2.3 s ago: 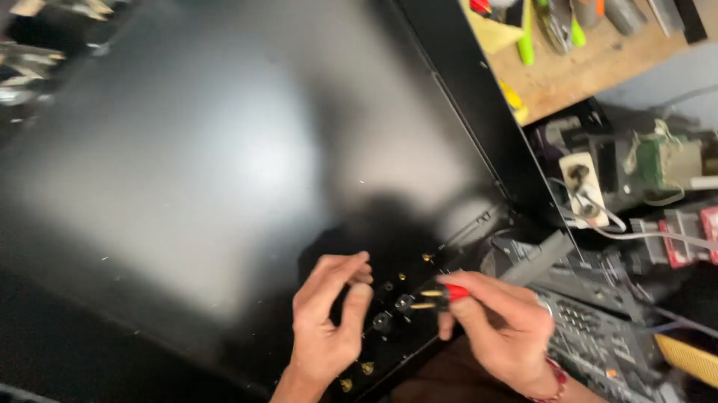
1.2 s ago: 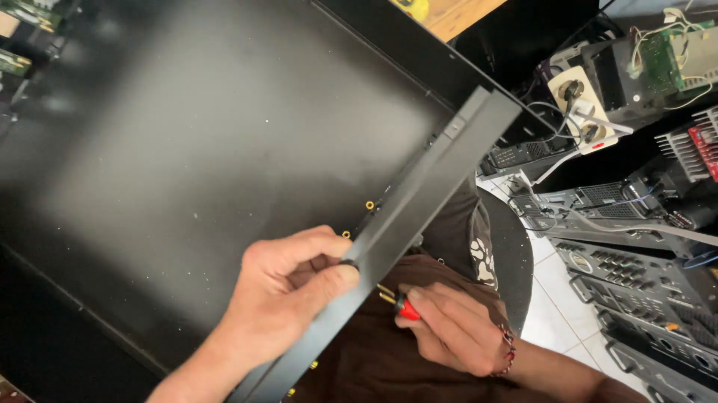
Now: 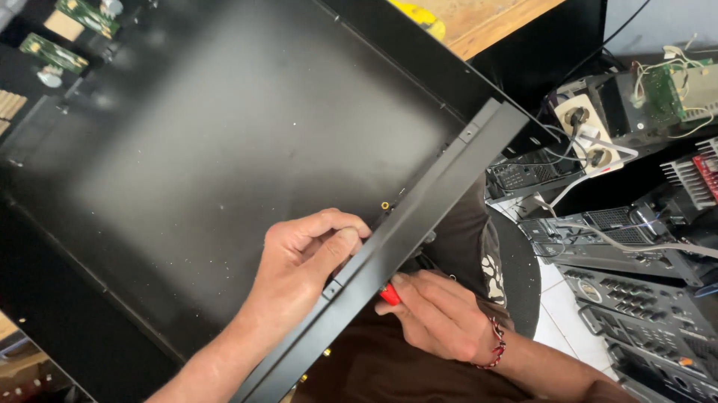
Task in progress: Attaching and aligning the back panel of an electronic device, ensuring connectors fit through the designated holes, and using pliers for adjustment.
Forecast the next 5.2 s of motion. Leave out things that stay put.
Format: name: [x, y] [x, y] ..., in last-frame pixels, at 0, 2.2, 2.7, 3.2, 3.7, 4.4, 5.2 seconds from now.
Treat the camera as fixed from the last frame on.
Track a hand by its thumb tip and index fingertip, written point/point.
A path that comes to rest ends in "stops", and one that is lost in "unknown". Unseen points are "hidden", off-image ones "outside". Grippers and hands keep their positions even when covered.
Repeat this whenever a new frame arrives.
black plastic spacer: [354, 249] [354, 249] [354, 249] [354, 249] [354, 249] [366, 253] [381, 258]
left hand: [354, 231]/[369, 245] [321, 215]/[329, 209] [322, 219]/[336, 212] [296, 231]/[314, 214] [204, 232]/[224, 202] [207, 230]/[218, 205] [319, 251]/[328, 237]

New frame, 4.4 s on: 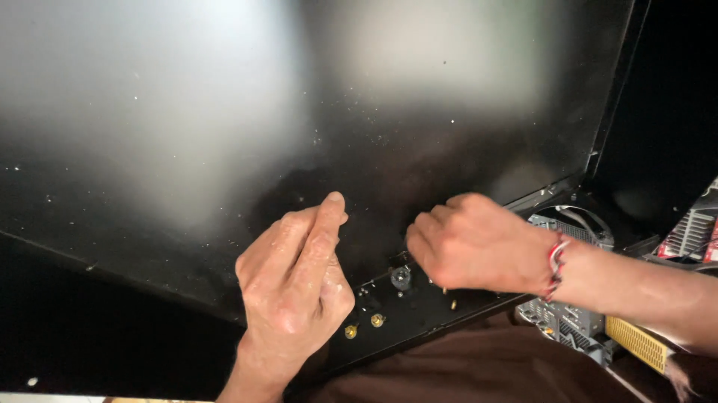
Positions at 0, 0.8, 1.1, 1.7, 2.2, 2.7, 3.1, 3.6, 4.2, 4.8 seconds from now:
black plastic spacer: [434, 259] [461, 273] [461, 282] [456, 296] stops
thin brass washer: hidden hidden [464, 284] [457, 300] stops
left hand: [304, 229]/[338, 201] [417, 265]/[440, 256] [429, 270]/[444, 269] [440, 255]/[430, 274] [439, 264]/[437, 273] [441, 265]/[433, 279] [447, 263]/[430, 278] [439, 260]/[425, 275] [448, 270]/[433, 287] [444, 270]/[428, 288]
right hand: [421, 232]/[438, 248] [455, 271]/[480, 281] [461, 274]/[486, 284] [521, 279]/[519, 255] [533, 326]/[528, 301] [524, 345]/[521, 317] [519, 270]/[499, 258] [485, 277]/[445, 244] [493, 268]/[427, 232] [489, 272]/[431, 235]

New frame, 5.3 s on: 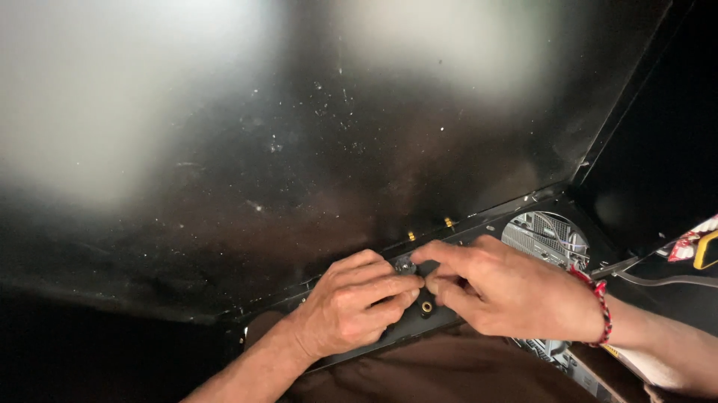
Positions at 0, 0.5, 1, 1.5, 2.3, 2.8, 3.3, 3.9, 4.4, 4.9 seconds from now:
thin brass washer: hidden hidden hidden hidden hidden [354, 266] hidden hidden [353, 234] [363, 219]
left hand: [414, 289]/[404, 299] [414, 286]/[398, 304] [399, 289]/[397, 304] [288, 261]/[302, 265] [70, 383]/[130, 352] [309, 336]/[333, 298] [331, 294]/[346, 268] [323, 296]/[347, 256] [325, 253]/[356, 232] [319, 238]/[366, 220]
right hand: [435, 284]/[421, 274] [435, 291]/[436, 294] [452, 286]/[433, 298] [473, 251]/[448, 232] [493, 228]/[469, 223] [470, 243]/[440, 223] [459, 243]/[432, 220] [473, 255]/[447, 222] [469, 238]/[445, 220] [383, 235]/[389, 232]

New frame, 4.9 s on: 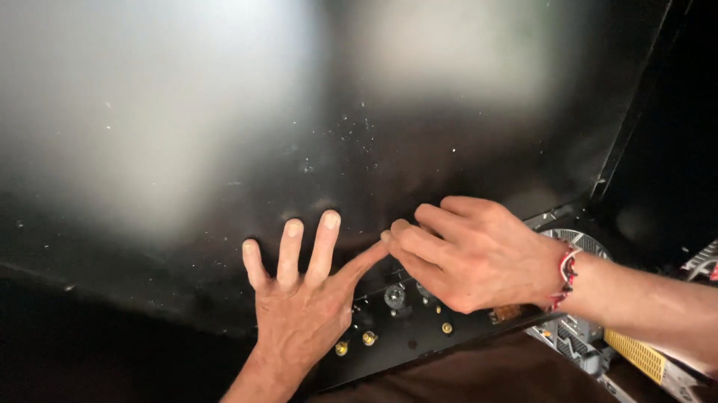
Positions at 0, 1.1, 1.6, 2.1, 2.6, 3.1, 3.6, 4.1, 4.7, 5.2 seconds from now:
small brass nut: [464, 240] [464, 240] [464, 240] [464, 240] [464, 240] [464, 240] [464, 240] [449, 267] [428, 305] [434, 307]
thin brass washer: [385, 236] [431, 306] [432, 305] [432, 303] [439, 307] stops
left hand: [344, 254]/[388, 237] [368, 310]/[391, 295] [366, 307]/[389, 293] [395, 330]/[423, 307] [396, 330]/[433, 308] [395, 330]/[430, 313] [396, 326]/[426, 311] [407, 334]/[423, 317] [411, 353]/[425, 320] [410, 354]/[422, 327]
right hand: [403, 249]/[408, 246] [440, 290]/[459, 306] [451, 298]/[456, 311] [449, 298]/[441, 315] [451, 300]/[437, 313] [456, 306]/[440, 310] [485, 239]/[480, 250] [493, 249]/[470, 245] [434, 294]/[440, 304] [439, 297]/[433, 314]

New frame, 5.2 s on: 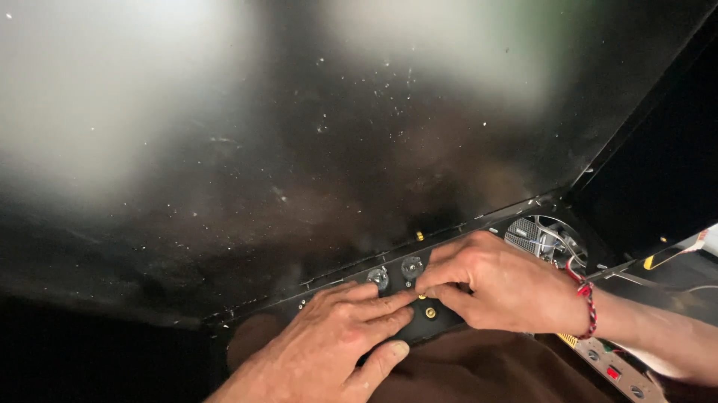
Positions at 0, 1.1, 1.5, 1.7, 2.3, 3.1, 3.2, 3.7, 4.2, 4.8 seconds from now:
small brass nut: [420, 235] [420, 235] [420, 235] [420, 235] [420, 235] [420, 235] [420, 235] [420, 235] [420, 235] [423, 272]
left hand: [403, 346]/[411, 316] [403, 349]/[403, 330] [402, 350]/[409, 323] [404, 350]/[410, 323] [404, 352]/[405, 330] [403, 351]/[407, 324] [403, 351]/[408, 324] [405, 354]/[409, 326] [404, 356]/[408, 328] [401, 357]/[407, 319]
right hand: [430, 284]/[421, 302] [412, 294]/[449, 298] [454, 290]/[454, 306] [458, 293]/[461, 308] [461, 297]/[456, 310] [459, 297]/[468, 309] [453, 293]/[460, 308] [457, 294]/[467, 309] [450, 274]/[448, 285] [432, 261]/[449, 274]

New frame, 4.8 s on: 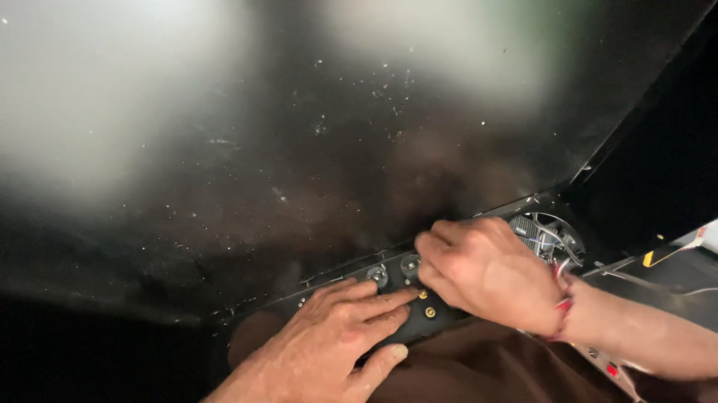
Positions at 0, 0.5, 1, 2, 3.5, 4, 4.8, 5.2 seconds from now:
small brass nut: [422, 270] [426, 305] [426, 310] hidden [427, 312] stops
left hand: [401, 353]/[406, 316] [403, 361]/[403, 341] [405, 361]/[405, 343] [405, 361]/[399, 344] [404, 360]/[398, 350] [403, 362]/[395, 349] [405, 360]/[406, 339] [406, 357]/[405, 330]
right hand: [430, 258]/[447, 271] [427, 296]/[437, 310] [429, 294]/[442, 313] [414, 310]/[457, 305] [458, 299]/[430, 318] [459, 296]/[450, 314] [458, 295]/[426, 312] [483, 276]/[452, 276]

